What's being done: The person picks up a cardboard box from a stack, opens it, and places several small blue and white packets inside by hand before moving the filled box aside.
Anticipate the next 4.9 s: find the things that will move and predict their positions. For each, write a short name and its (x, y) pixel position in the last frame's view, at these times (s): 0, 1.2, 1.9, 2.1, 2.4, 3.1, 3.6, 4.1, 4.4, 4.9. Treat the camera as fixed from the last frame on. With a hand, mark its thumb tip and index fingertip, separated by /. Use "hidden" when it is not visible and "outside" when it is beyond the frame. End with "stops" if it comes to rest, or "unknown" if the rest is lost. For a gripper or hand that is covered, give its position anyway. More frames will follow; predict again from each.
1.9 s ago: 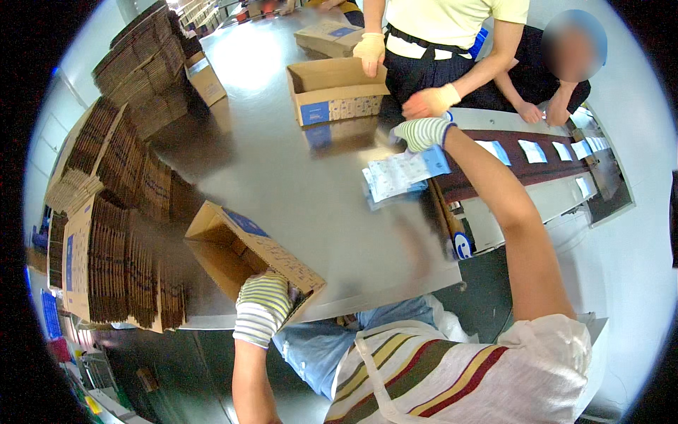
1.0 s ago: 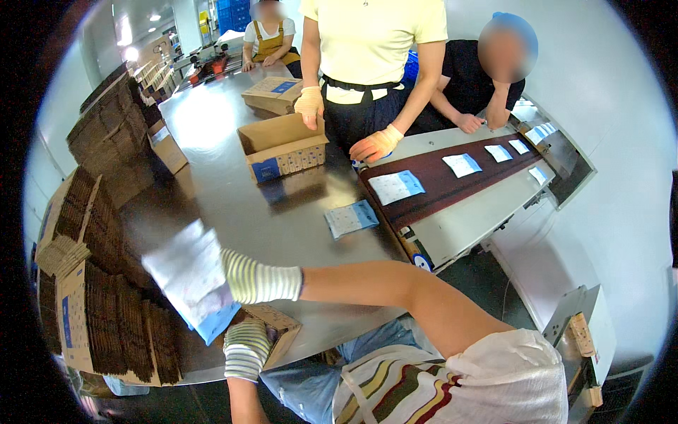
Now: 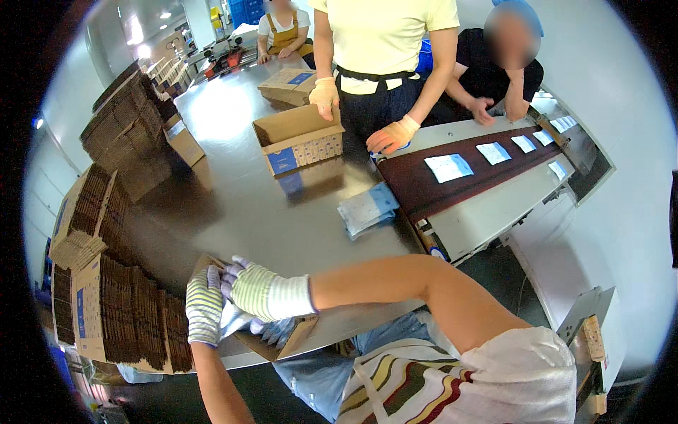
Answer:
brown cardboard box with blue label: (254, 313) (240, 301) (235, 303) (233, 302) (249, 306) (230, 307) (208, 239) (289, 33) stops
brown cardboard box with blue label: (88, 307) (88, 307) (88, 307) (88, 307) (88, 307) (88, 307) (88, 307) (88, 307) (92, 319) (94, 334)
bunch of blue and white packets: (242, 316) (277, 324) (289, 319) (289, 321) (294, 309) hidden hidden hidden hidden hidden
bunch of blue and white packets: (368, 208) (359, 213) (342, 289) (305, 289) (207, 267) (229, 276) (229, 276) hidden hidden hidden
left hand: (214, 270)/(212, 272) (270, 306)/(258, 295) (276, 302)/(263, 292) (277, 298)/(263, 291) (280, 297)/(263, 285) (252, 295)/(248, 289) (210, 329)/(218, 321) (209, 329)/(198, 313) (119, 279)/(103, 253) (118, 315)/(110, 300)
right hand: (258, 325)/(228, 288) (347, 199)/(337, 188) (354, 295)/(344, 298) (318, 291)/(307, 286) (223, 284)/(209, 263) (300, 349)/(272, 338) (239, 258)/(222, 243) (275, 266)/(268, 242) (280, 270)/(274, 248) (284, 271)/(278, 253)

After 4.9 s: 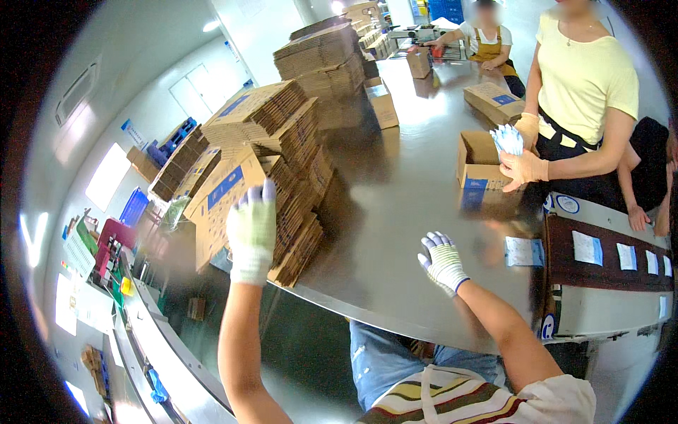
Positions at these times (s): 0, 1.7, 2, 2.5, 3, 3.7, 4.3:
brown cardboard box with blue label: (225, 204) (428, 273) (438, 271) (438, 265) (433, 268) (421, 271) (419, 285)
left hand: (265, 204)/(266, 189) (361, 273)/(359, 247) (409, 284)/(390, 275) (423, 257)/(414, 254) (439, 299)/(425, 275) (425, 316)/(427, 305) (353, 318)/(357, 281)
right hand: (423, 258)/(427, 240) (458, 263)/(468, 264) (457, 265)/(467, 264) (449, 255)/(456, 248) (450, 263)/(458, 251) (420, 299)/(422, 264) (395, 316)/(402, 288)

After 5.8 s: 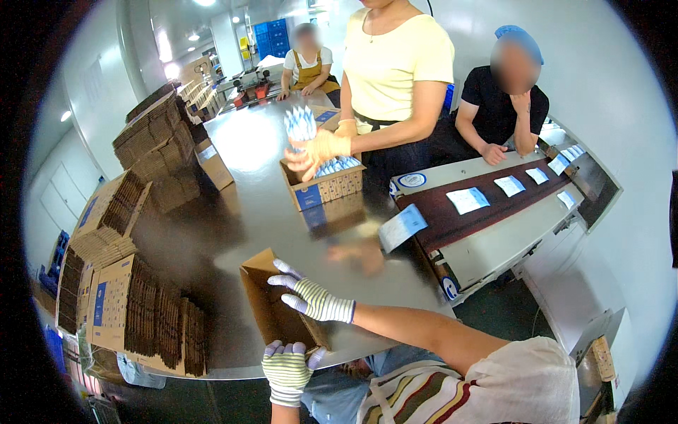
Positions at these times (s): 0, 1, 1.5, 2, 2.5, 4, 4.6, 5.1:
brown cardboard box with blue label: (282, 305) (275, 303) (280, 302) (278, 303) (273, 305) (285, 306) (263, 311) (269, 311)
bunch of blue and white packets: (403, 228) (403, 228) (403, 228) (403, 228) (378, 258) (297, 333) (304, 334) (307, 331)
left hand: (322, 352)/(301, 353) (322, 341)/(303, 347) (326, 341)/(306, 345) (323, 343)/(305, 345) (322, 344)/(304, 347) (294, 306)/(290, 305) (302, 330)/(291, 334) (307, 330)/(296, 329)
right hand: (286, 298)/(272, 279) (311, 319)/(299, 302) (432, 194)/(431, 190) (443, 207)/(435, 194) (389, 265)/(382, 244) (324, 359)/(304, 315) (322, 338)/(300, 290) (388, 210)/(388, 199)

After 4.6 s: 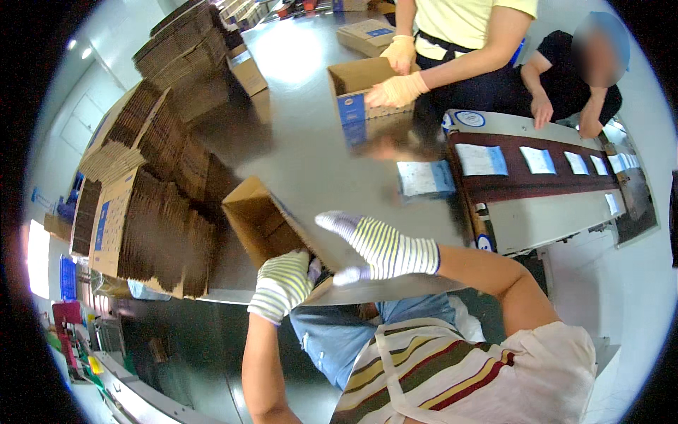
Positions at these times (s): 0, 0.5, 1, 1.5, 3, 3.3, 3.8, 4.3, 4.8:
brown cardboard box with blue label: (275, 235) (282, 237) (283, 232) (277, 235) (278, 246) (284, 244) (281, 246) (285, 242) (299, 244)
bunch of blue and white packets: (426, 178) (426, 178) (435, 183) (302, 187) (305, 284) (310, 279) (311, 279) (316, 275) (319, 268)
bunch of blue and white packets: hidden hidden hidden (429, 178) (429, 178) (429, 178) (433, 175) (406, 228) (247, 204)
left hand: (316, 264)/(303, 265) (321, 264)/(309, 260) (325, 259)/(312, 256) (324, 261)/(311, 263) (300, 261)/(286, 246) (303, 253)/(290, 242) (303, 252)/(291, 243) (309, 248)/(300, 242) (316, 234)/(305, 228)
right hand: (336, 279)/(322, 218) (436, 145)/(438, 133) (445, 182)/(436, 166) (315, 205)/(305, 168) (330, 292)/(320, 267) (437, 160)/(436, 148) (440, 155)/(428, 145) (420, 244)/(405, 203) (252, 215)/(243, 183)

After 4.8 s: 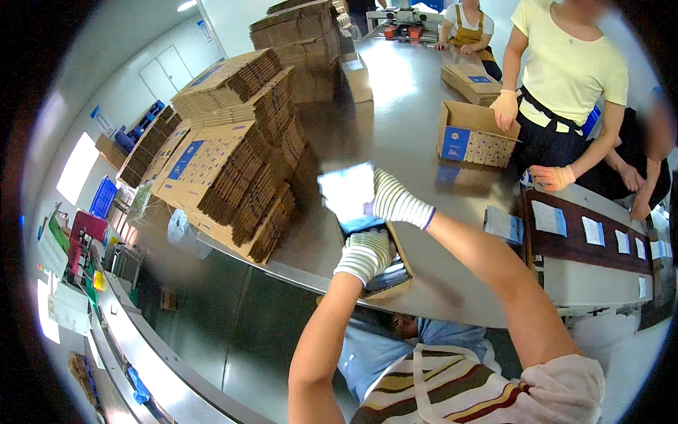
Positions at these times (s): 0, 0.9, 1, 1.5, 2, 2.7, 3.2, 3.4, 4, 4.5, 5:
brown cardboard box with blue label: (371, 249) (379, 234) (395, 235) (453, 31) stops
brown cardboard box with blue label: (201, 161) (201, 161) (201, 161) (201, 161) (186, 171) (181, 178) (369, 242) (375, 248) (371, 252) (374, 249) (366, 244)
bunch of blue and white packets: (352, 196) (382, 222) (382, 222) hidden hidden hidden hidden hidden hidden hidden hidden
left hand: (392, 244)/(381, 236) (388, 267)/(383, 254) (399, 268)/(395, 260) (349, 255)/(349, 238) (246, 155)/(242, 122) (220, 166)/(223, 150) (284, 273)/(276, 252) (294, 263)/(283, 245) (323, 273)/(308, 244) (378, 247)/(349, 269) (388, 272)/(368, 246)
right hand: (348, 208)/(346, 178) (392, 323)/(375, 315) (385, 331)/(361, 326) (364, 224)/(355, 192) (405, 289)/(405, 266) (403, 289)/(402, 268) (464, 168)/(449, 158) (452, 210)/(441, 211) (412, 240)/(420, 229) (405, 231)/(426, 235) (430, 223)/(430, 201)

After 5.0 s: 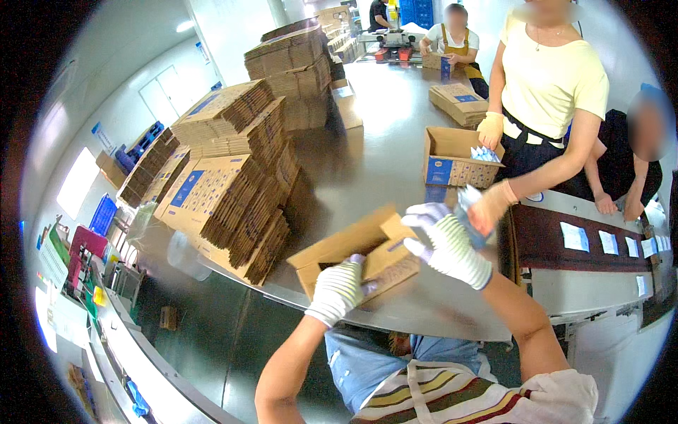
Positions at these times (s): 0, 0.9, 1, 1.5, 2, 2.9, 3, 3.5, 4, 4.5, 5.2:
brown cardboard box with blue label: (355, 260) (364, 273) (365, 266) (363, 248) stops
left hand: (375, 285)/(358, 261) (328, 326)/(321, 310) (322, 319)/(312, 284) (379, 303)/(364, 297) (373, 289)/(366, 291) (374, 295)/(369, 290) (374, 293)/(368, 290) (372, 289)/(365, 289) (369, 289)/(363, 289) (369, 288)/(364, 289) (363, 292)/(361, 290)
right hand: (411, 240)/(411, 220) (353, 301)/(346, 280) (353, 305)/(356, 283) (374, 246)/(368, 239) (370, 244)/(365, 242) (373, 242)/(368, 245) (373, 243)/(368, 245) (373, 244)/(368, 246) (371, 244)/(365, 245) (371, 244)/(364, 245) (491, 228)/(491, 218)

